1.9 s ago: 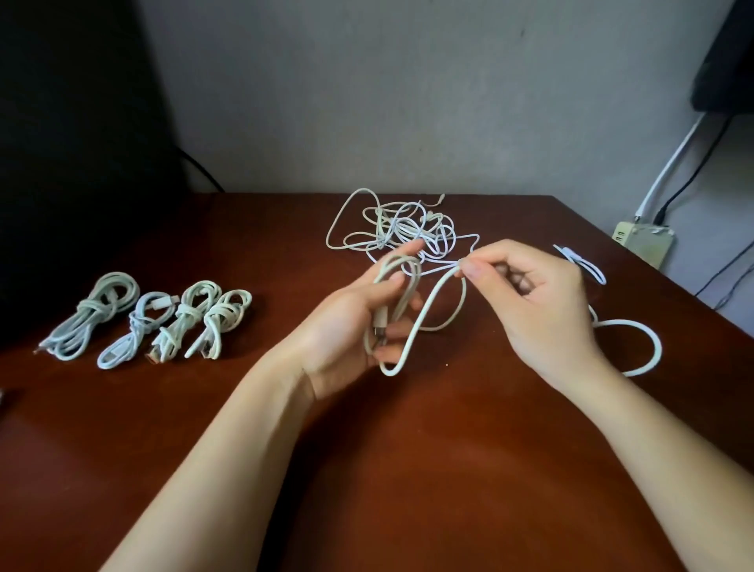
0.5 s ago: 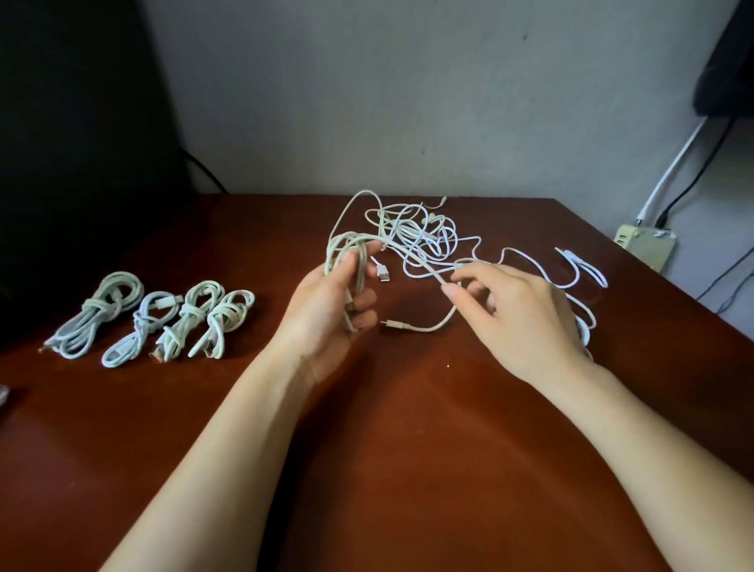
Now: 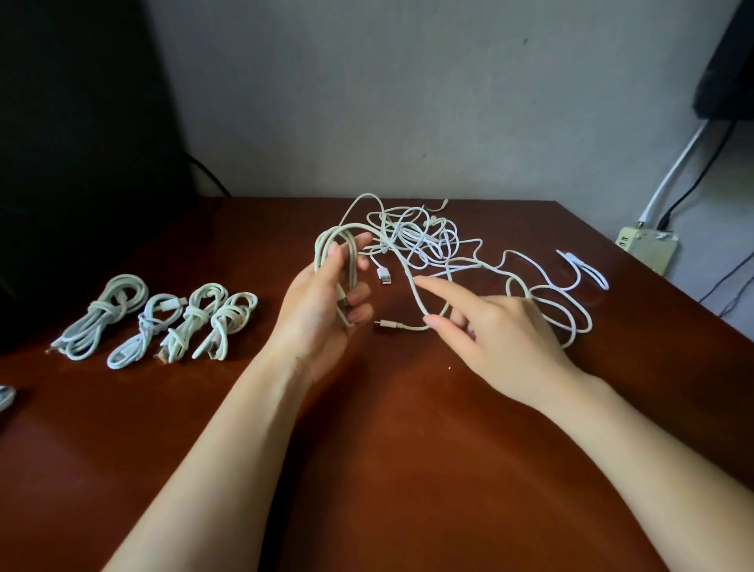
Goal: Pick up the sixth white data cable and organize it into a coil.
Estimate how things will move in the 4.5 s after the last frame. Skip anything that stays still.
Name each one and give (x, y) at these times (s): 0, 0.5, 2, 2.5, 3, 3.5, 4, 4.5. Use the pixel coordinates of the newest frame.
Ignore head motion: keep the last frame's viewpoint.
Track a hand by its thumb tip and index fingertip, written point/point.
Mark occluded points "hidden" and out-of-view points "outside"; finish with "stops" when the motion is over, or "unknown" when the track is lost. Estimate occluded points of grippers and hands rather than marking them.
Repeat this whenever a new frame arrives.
long white data cable: (344, 262) (357, 265) (294, 257) (386, 279) (435, 340) (400, 281) (342, 257) (350, 277)
left hand: (342, 242)/(375, 238) (357, 245)/(398, 247) (297, 233)/(315, 215) (402, 283)/(428, 277) (476, 326)/(471, 351) (407, 261)/(454, 276) (341, 230)/(380, 235) (346, 252)/(378, 262)
right hand: (428, 314)/(413, 279) (405, 328)/(411, 251) (427, 304)/(435, 317) (449, 288)/(445, 299) (449, 281)/(465, 283) (431, 299)/(418, 277) (433, 309)/(421, 296) (410, 343)/(408, 337)

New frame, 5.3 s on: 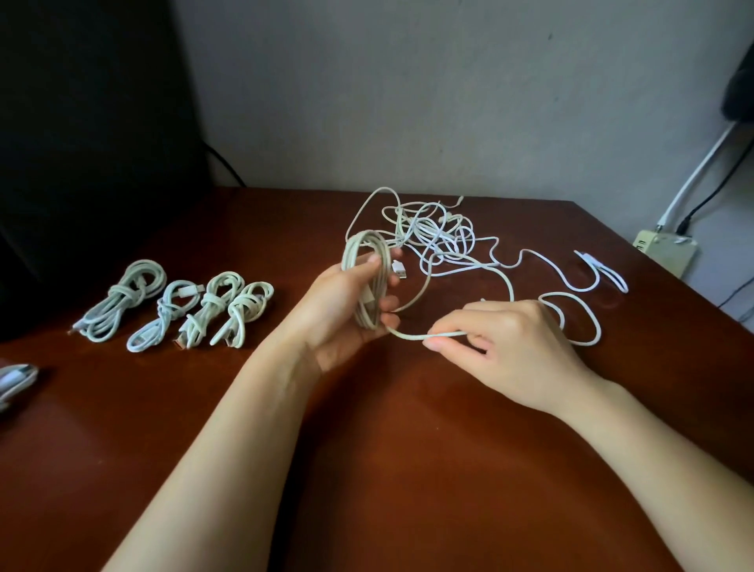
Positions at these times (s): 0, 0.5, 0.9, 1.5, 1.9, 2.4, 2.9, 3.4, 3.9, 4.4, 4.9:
long white data cable: (370, 274) (293, 248) (309, 246) (338, 253) (425, 309) (432, 306) (414, 289) (429, 310) (384, 271) (356, 262) (346, 259)
left hand: (384, 257)/(409, 255) (299, 230)/(321, 218) (316, 232)/(340, 219) (346, 245)/(365, 237) (444, 258)/(438, 326) (434, 368)/(450, 337) (455, 318)/(469, 297) (465, 304)/(470, 324) (390, 244)/(439, 260) (390, 253)/(399, 260) (388, 255)/(383, 253)
right hand: (428, 335)/(429, 335) (465, 294)/(480, 285) (482, 303)/(490, 294) (430, 328)/(412, 318) (441, 302)/(468, 303) (464, 276)/(487, 293) (481, 274)/(473, 296) (472, 278)/(493, 320) (469, 285)/(465, 292) (453, 329)/(445, 269) (483, 309)/(486, 221)

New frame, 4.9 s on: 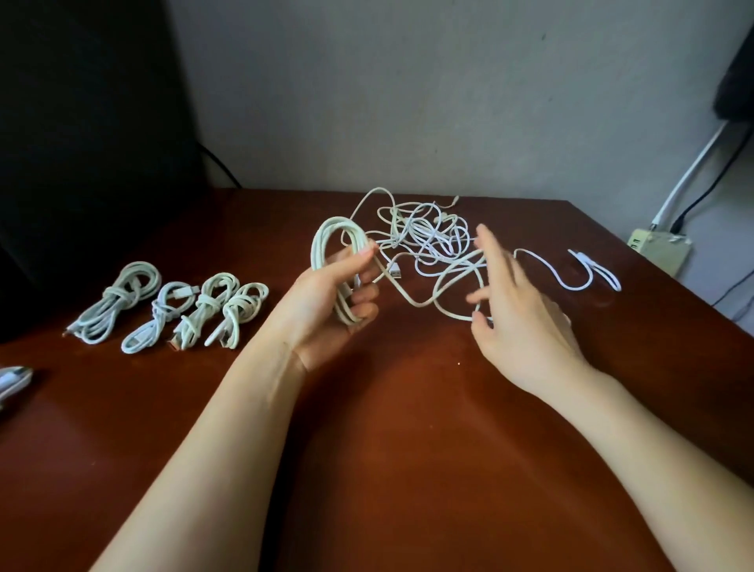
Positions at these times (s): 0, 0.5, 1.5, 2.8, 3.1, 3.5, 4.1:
long white data cable: (339, 259) (361, 261) (408, 282) (413, 281) (394, 279) (436, 302) (389, 271)
left hand: (381, 255)/(376, 253) (397, 254)/(403, 254) (431, 279)/(433, 295) (456, 353)/(447, 301) (423, 269)/(422, 264) (471, 320)/(486, 292) (398, 258)/(415, 274)
right hand: (477, 308)/(479, 221) (447, 310)/(442, 254) (424, 336)/(425, 307) (433, 326)/(448, 318) (445, 297)/(439, 304) (475, 271)/(505, 308) (416, 337)/(407, 300)

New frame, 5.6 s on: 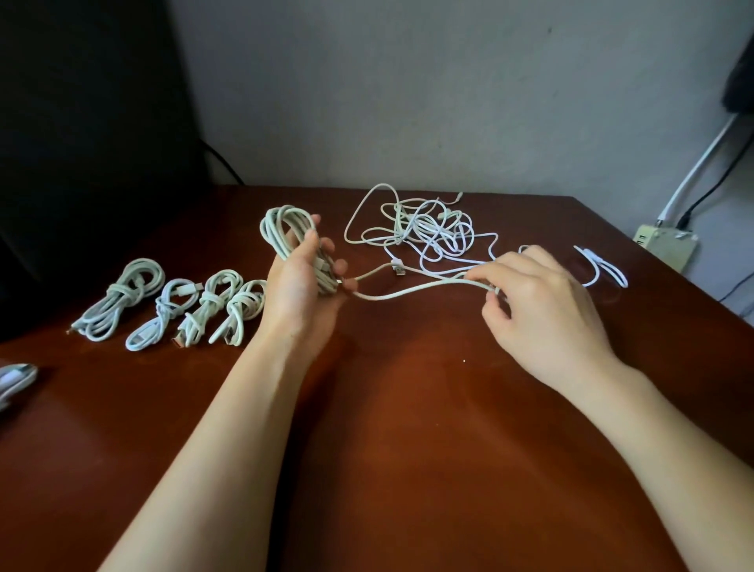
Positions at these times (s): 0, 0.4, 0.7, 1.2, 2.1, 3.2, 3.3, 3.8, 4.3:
long white data cable: (300, 245) (344, 245) (390, 270) (416, 287) (444, 299) (364, 259) (362, 259) (344, 245) (305, 237)
left hand: (315, 229)/(323, 212) (354, 253)/(357, 227) (420, 279)/(418, 258) (468, 314)/(450, 310) (469, 346)/(488, 336) (370, 233)/(402, 269) (367, 233)/(401, 268) (347, 214)/(388, 230) (293, 203)/(336, 193)
right hand: (499, 296)/(475, 276) (443, 305)/(451, 305) (452, 277)/(462, 285) (482, 252)/(494, 260) (483, 251)/(490, 258) (464, 311)/(455, 289) (471, 317)/(455, 299) (452, 342)/(434, 340) (447, 351)/(440, 362)

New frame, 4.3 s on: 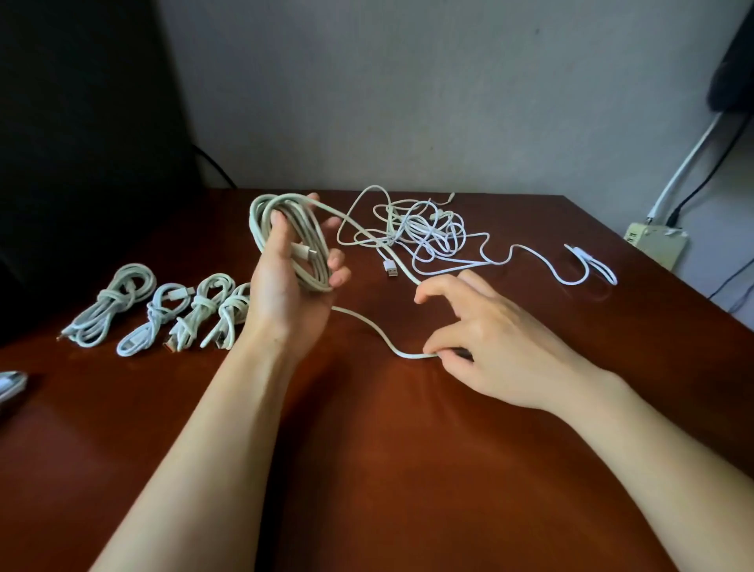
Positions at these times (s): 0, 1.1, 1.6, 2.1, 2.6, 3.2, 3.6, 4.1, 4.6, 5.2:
long white data cable: (295, 239) (390, 255) (432, 293) (390, 265) (395, 277) (406, 294) (368, 253) (327, 248) (269, 257) (332, 250)
left hand: (283, 206)/(326, 196) (406, 254)/(420, 272) (478, 288)/(471, 320) (416, 261)/(436, 265) (409, 243)/(452, 270) (448, 308)/(467, 307) (423, 246)/(410, 252) (366, 225)/(372, 233) (289, 216)/(301, 231) (369, 249)/(361, 251)
right hand: (438, 351)/(432, 362) (439, 292)/(445, 288) (452, 275)/(475, 293) (444, 291)/(445, 280) (452, 267)/(447, 299) (437, 300)/(447, 341) (421, 320)/(399, 328) (428, 312)/(429, 296) (421, 326)/(398, 310) (411, 328)/(404, 336)

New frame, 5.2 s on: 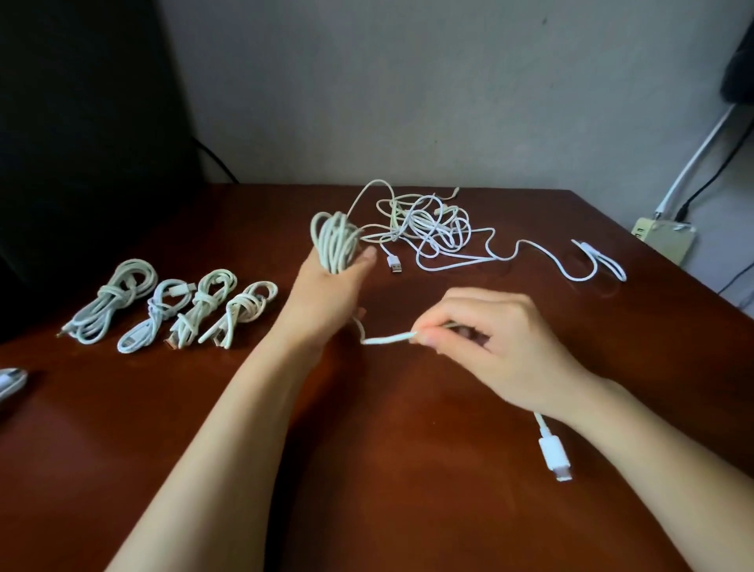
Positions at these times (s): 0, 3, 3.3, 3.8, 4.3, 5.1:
long white data cable: (336, 245) (435, 308) (344, 261) (292, 263) (332, 276) (455, 344)
left hand: (373, 245)/(365, 247) (486, 309)/(480, 323) (365, 236)/(381, 240) (313, 247)/(318, 242) (358, 265)/(373, 263) (498, 367)/(513, 380)
right hand: (417, 326)/(409, 334) (462, 260)/(433, 235) (389, 349)/(389, 287) (403, 354)/(376, 335) (446, 296)/(439, 311) (439, 281)/(449, 312)

